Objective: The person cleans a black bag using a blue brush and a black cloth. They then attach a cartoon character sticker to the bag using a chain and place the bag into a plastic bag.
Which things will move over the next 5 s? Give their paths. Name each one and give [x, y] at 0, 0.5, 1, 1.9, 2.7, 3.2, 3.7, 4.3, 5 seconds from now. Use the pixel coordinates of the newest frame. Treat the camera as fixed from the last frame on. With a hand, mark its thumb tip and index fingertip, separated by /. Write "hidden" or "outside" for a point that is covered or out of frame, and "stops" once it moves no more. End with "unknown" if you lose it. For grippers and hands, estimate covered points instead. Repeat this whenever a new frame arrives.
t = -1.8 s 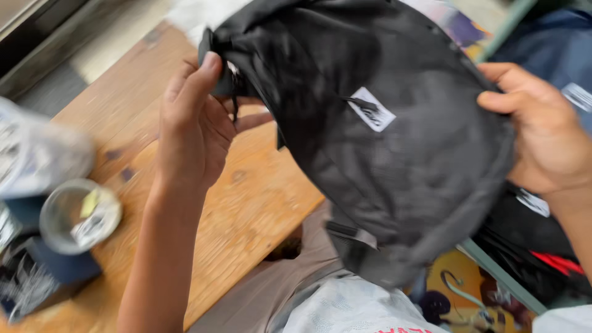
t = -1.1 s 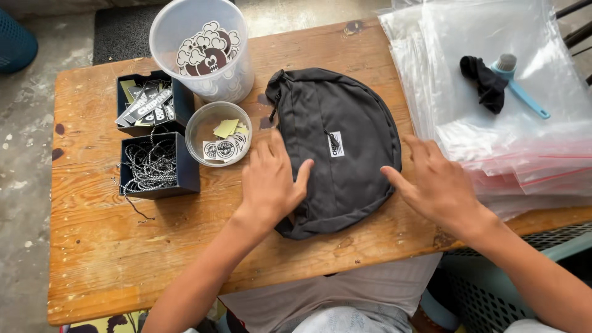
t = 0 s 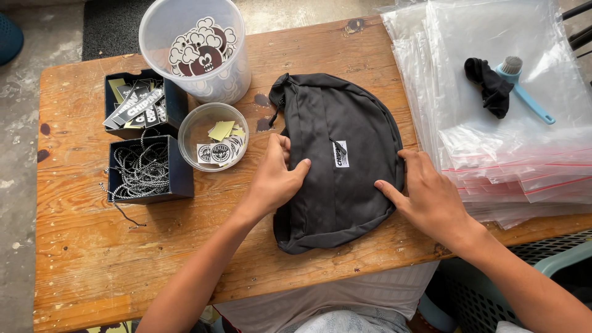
black waist bag: [339, 162] [337, 166] [347, 169] [343, 174] stops
light blue brush: [524, 93] [524, 93] [524, 93] [582, 56] [345, 132] [397, 220] [400, 144] [328, 106] [408, 260]
left hand: [299, 161]/[289, 148] [301, 165]/[285, 126] [334, 180]/[322, 175] [324, 170]/[315, 172] [317, 170]/[312, 173] [320, 162]/[312, 173] [327, 185]/[325, 158] stops
right hand: [384, 183]/[400, 156] [384, 186]/[401, 158] [540, 124]/[543, 117] [587, 87]/outside [349, 137]/[341, 125] [412, 223]/[395, 228] [411, 156]/[401, 137] [334, 110]/[326, 103] [413, 258]/[406, 262]

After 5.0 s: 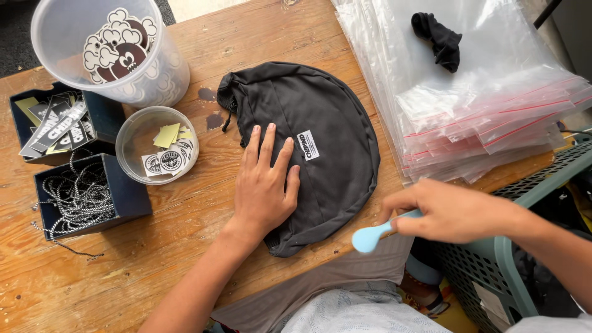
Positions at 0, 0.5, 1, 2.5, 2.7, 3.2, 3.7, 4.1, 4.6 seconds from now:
light blue brush: [387, 228] [380, 119] [314, 139] [313, 164] [298, 80] [319, 80] [365, 220] [316, 179] [292, 115]
left hand: [295, 168]/[292, 140] [291, 170]/[287, 143] [256, 155]/[257, 129] [278, 178]/[272, 142] [276, 180]/[271, 141] [278, 179]/[273, 140] [280, 179]/[276, 139] [276, 176]/[268, 138] [260, 176]/[259, 136]
right hand: [391, 226]/[385, 231] [394, 137]/[385, 117] [325, 143]/[314, 137] [322, 169]/[311, 161] [308, 86]/[302, 83] [329, 82]/[322, 77] [377, 226]/[366, 218] [328, 190]/[317, 178] [304, 124]/[292, 113]

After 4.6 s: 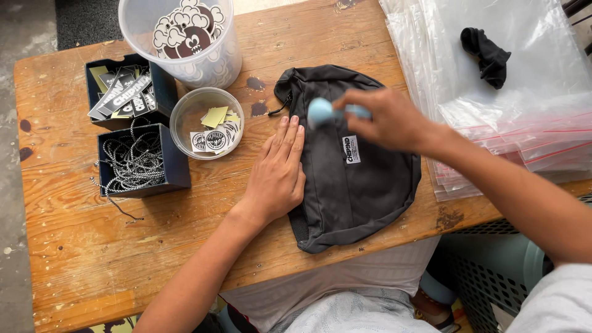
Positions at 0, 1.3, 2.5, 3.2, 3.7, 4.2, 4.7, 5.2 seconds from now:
black waist bag: [352, 157] [351, 168] [355, 161] [351, 158] [352, 154] [347, 168] stops
light blue brush: [338, 111] [440, 140] [448, 170] [485, 178] [449, 237] [445, 97] [361, 59] [369, 56]
left hand: [298, 165]/[303, 127] [375, 107]/[392, 90] [368, 91]/[381, 90] [410, 162]/[433, 166] [415, 145]/[425, 153] [358, 112]/[374, 95] [352, 109]/[371, 103] [357, 107]/[372, 103]
right hand: [348, 121]/[338, 109] [449, 151]/[446, 137] [465, 181]/[452, 174] [492, 187]/[479, 173] [465, 241]/[438, 235] [456, 106]/[441, 93] [370, 60]/[358, 60] [380, 60]/[365, 50]

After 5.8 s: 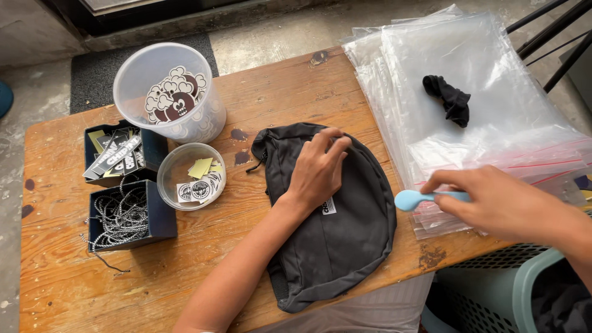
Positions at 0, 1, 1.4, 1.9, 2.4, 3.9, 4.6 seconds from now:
black waist bag: [327, 215] [323, 212] [320, 211] [316, 201] [305, 148] [314, 193] [315, 196]
light blue brush: [428, 198] [292, 153] [338, 172] [386, 211] [469, 84] [350, 144] [351, 136]
left hand: [341, 154]/[347, 145] [292, 201]/[280, 191] [277, 207]/[282, 196] [256, 217]/[283, 202] [270, 187]/[264, 196] [272, 174]/[267, 154] [272, 178]/[263, 154]
right hand: [445, 201]/[426, 203] [302, 156]/[294, 148] [367, 198]/[354, 173] [383, 220]/[383, 207] [416, 115]/[438, 117] [351, 165]/[362, 152] [355, 153]/[367, 146]

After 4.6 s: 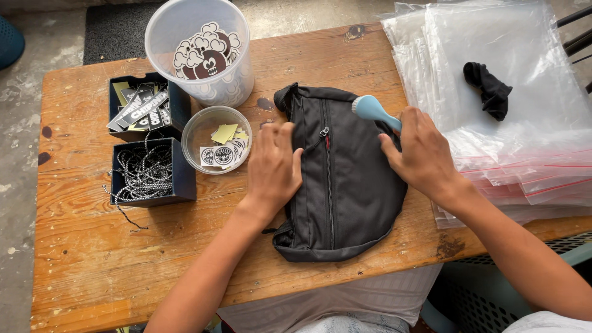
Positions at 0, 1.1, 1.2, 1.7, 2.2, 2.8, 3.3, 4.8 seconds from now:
light blue brush: [384, 116] [336, 157] [328, 187] [373, 129] [385, 129] [416, 226] [377, 169] [387, 230]
left hand: [297, 151]/[292, 125] [294, 157]/[304, 140] [295, 157]/[304, 142] [322, 167]/[331, 146] [324, 169]/[331, 148] [325, 169]/[332, 150] [323, 169]/[332, 149] [296, 162]/[313, 140]
right hand: [385, 135]/[400, 128] [345, 167]/[335, 157] [336, 204]/[328, 194] [383, 139]/[371, 126] [395, 137]/[388, 128] [430, 234]/[411, 224] [385, 181]/[375, 167] [399, 236]/[383, 224]

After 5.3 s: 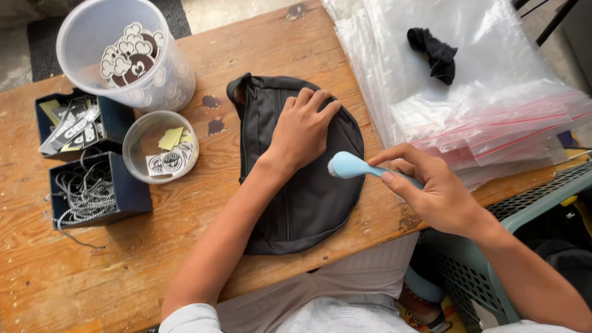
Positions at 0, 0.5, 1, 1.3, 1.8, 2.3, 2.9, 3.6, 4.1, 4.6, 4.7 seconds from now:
black waist bag: [303, 174] [305, 171] [305, 171] [304, 173] [304, 171] [311, 172] [307, 172] [311, 170] [298, 166] [293, 175] [276, 160]
light blue brush: [372, 170] [376, 112] [366, 133] [399, 170] [405, 136] [369, 128] [419, 169] [468, 90] stops
left hand: [320, 122]/[336, 107] [310, 120]/[323, 112] [316, 113]/[320, 111] [335, 115]/[321, 123] [331, 115]/[340, 104] [353, 106]/[343, 113] [340, 88]/[335, 96] [262, 178]/[268, 178] [212, 167]/[217, 165] [213, 185]/[219, 185] [196, 186]/[204, 185]
right hand: [389, 175]/[371, 164] [385, 127]/[375, 111] [375, 143]/[370, 138] [411, 186]/[399, 170] [412, 148]/[410, 131] [376, 143]/[366, 124] [433, 187]/[419, 166] [493, 84]/[488, 68] [257, 168]/[279, 164] [253, 149]/[278, 149] [257, 133]/[275, 145]

